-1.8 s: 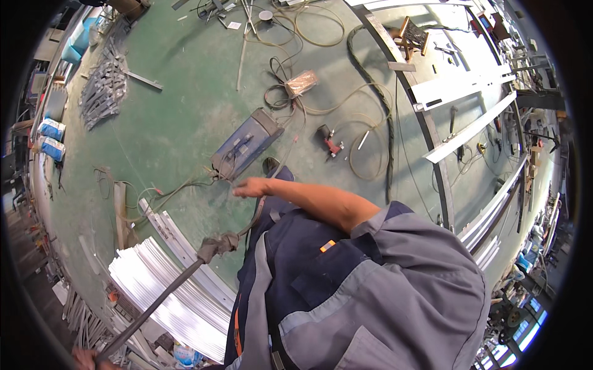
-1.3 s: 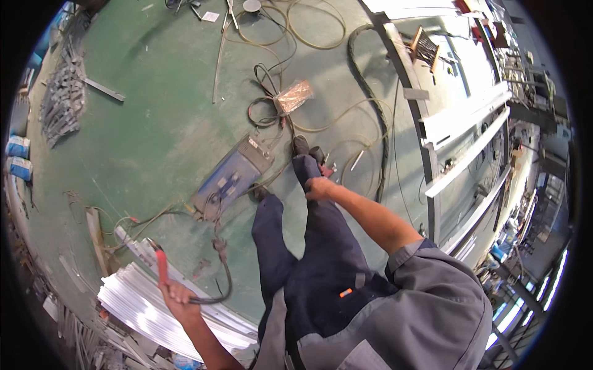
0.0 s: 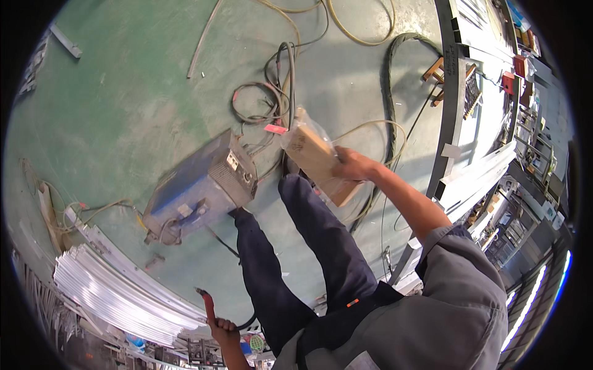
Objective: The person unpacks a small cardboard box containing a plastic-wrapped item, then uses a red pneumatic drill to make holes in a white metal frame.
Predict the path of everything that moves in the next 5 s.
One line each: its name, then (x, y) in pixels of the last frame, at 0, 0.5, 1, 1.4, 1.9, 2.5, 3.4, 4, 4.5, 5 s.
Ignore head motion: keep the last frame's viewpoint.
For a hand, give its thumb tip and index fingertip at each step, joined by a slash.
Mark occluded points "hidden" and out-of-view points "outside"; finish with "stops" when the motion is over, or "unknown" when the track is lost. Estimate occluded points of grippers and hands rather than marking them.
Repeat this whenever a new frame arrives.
red-handled cutting torch with cable: (208, 307) (206, 297) (223, 276) (339, 259) outside outside (240, 344) outside outside outside
cardboard box in clear plastic bag: (321, 165) (373, 207) (437, 257) (470, 345) (468, 354) (418, 369) (309, 358) (353, 362) (368, 369) (365, 364)
left hand: (204, 318)/(213, 321) (204, 311)/(215, 316) (236, 300)/(247, 282) (387, 294)/(403, 248) outside outside (257, 356)/(258, 346) outside outside outside
right hand: (333, 172)/(334, 157) (394, 219)/(382, 201) (461, 265)/(441, 238) (487, 310)/(470, 275) (479, 313)/(465, 278) (452, 348)/(436, 326) outside/(326, 355) (379, 366)/(365, 355) outside/(382, 357) (393, 369)/(381, 358)

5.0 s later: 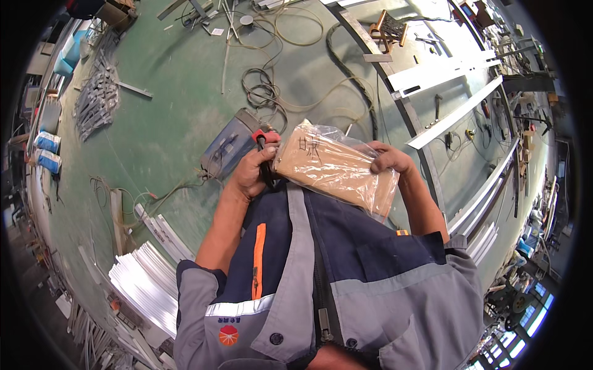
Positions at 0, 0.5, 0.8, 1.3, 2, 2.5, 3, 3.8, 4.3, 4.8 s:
red-handled cutting torch with cable: (262, 136) (225, 114) (204, 88) (200, 59) (177, 28) (178, 45) (177, 51) (188, 40) outside (143, 2)
cardboard box in clear plastic bag: (336, 169) (296, 114) (270, 73) (247, 12) (206, 2) (187, 23) (191, 34) stops
left hand: (272, 148)/(285, 143) (245, 126)/(258, 111) (228, 97)/(238, 83) (225, 57)/(226, 57) (192, 28)/(191, 28) (186, 44)/(187, 44) (182, 54)/(183, 54) (197, 34)/(197, 37) outside (263, 90)/(263, 91)
right hand: (376, 170)/(348, 155) (348, 123)/(326, 117) (330, 88)/(309, 88) (280, 15)/(266, 26) (208, 6)/(207, 14) (192, 21)/(197, 27) (202, 37)/(204, 36) (206, 25)/(212, 32) outside/(173, 0) (134, 7)/(137, 15)

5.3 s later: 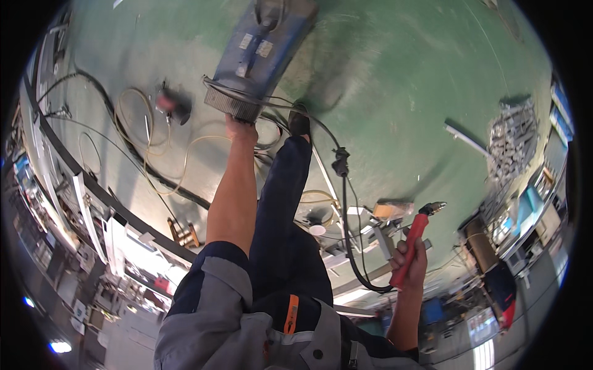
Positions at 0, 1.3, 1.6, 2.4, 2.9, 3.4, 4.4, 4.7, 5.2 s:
red-handled cutting torch with cable: (410, 248) (356, 156) (319, 231) (331, 212) (342, 236) (378, 292) (334, 337) (323, 325) (315, 328)
blue portable welding machine: (259, 54) (259, 54) (259, 54) (259, 54) (259, 54) (259, 54) (259, 54) (265, 56) (273, 54)
coiled black ground cable: (269, 132) (269, 132) (269, 132) (267, 125) (278, 203) (363, 198) (216, 204) (209, 170) (200, 177)
left hand: (226, 113)/(237, 106) (424, 183)/(408, 160) (363, 227)/(365, 228) (329, 203)/(334, 202) (333, 234)/(334, 230) (376, 291)/(373, 287) (351, 341)/(358, 336) (349, 331)/(354, 326) (345, 334)/(349, 332)
right hand: (421, 238)/(408, 229) (377, 178)/(360, 161) (391, 199)/(381, 179) (277, 176)/(266, 171) (288, 253)/(288, 243) (252, 146)/(254, 119) (305, 51)/(296, 45) (283, 37)/(275, 34) (294, 52)/(292, 44)

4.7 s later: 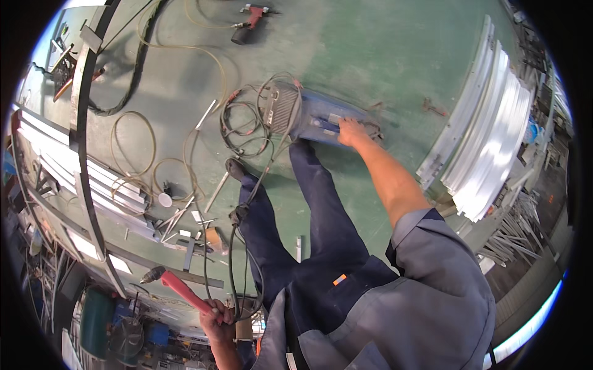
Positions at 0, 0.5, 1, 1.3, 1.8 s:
red-handled cutting torch with cable: (186, 293) (191, 293) (100, 296) (91, 271) (299, 285)
blue portable welding machine: (320, 117) (320, 121) (337, 178) (339, 236) (314, 272)
coiled black ground cable: (246, 124) (246, 124) (318, 185) (345, 243) (362, 268)
left hand: (215, 310)/(213, 307) (224, 311)/(222, 311) (139, 315)/(137, 306) (135, 289)/(134, 282) (267, 290)/(253, 285)
right hand: (340, 136)/(340, 127) (329, 143)/(331, 136) (335, 211)/(339, 202) (329, 263)/(336, 255) (302, 285)/(298, 283)

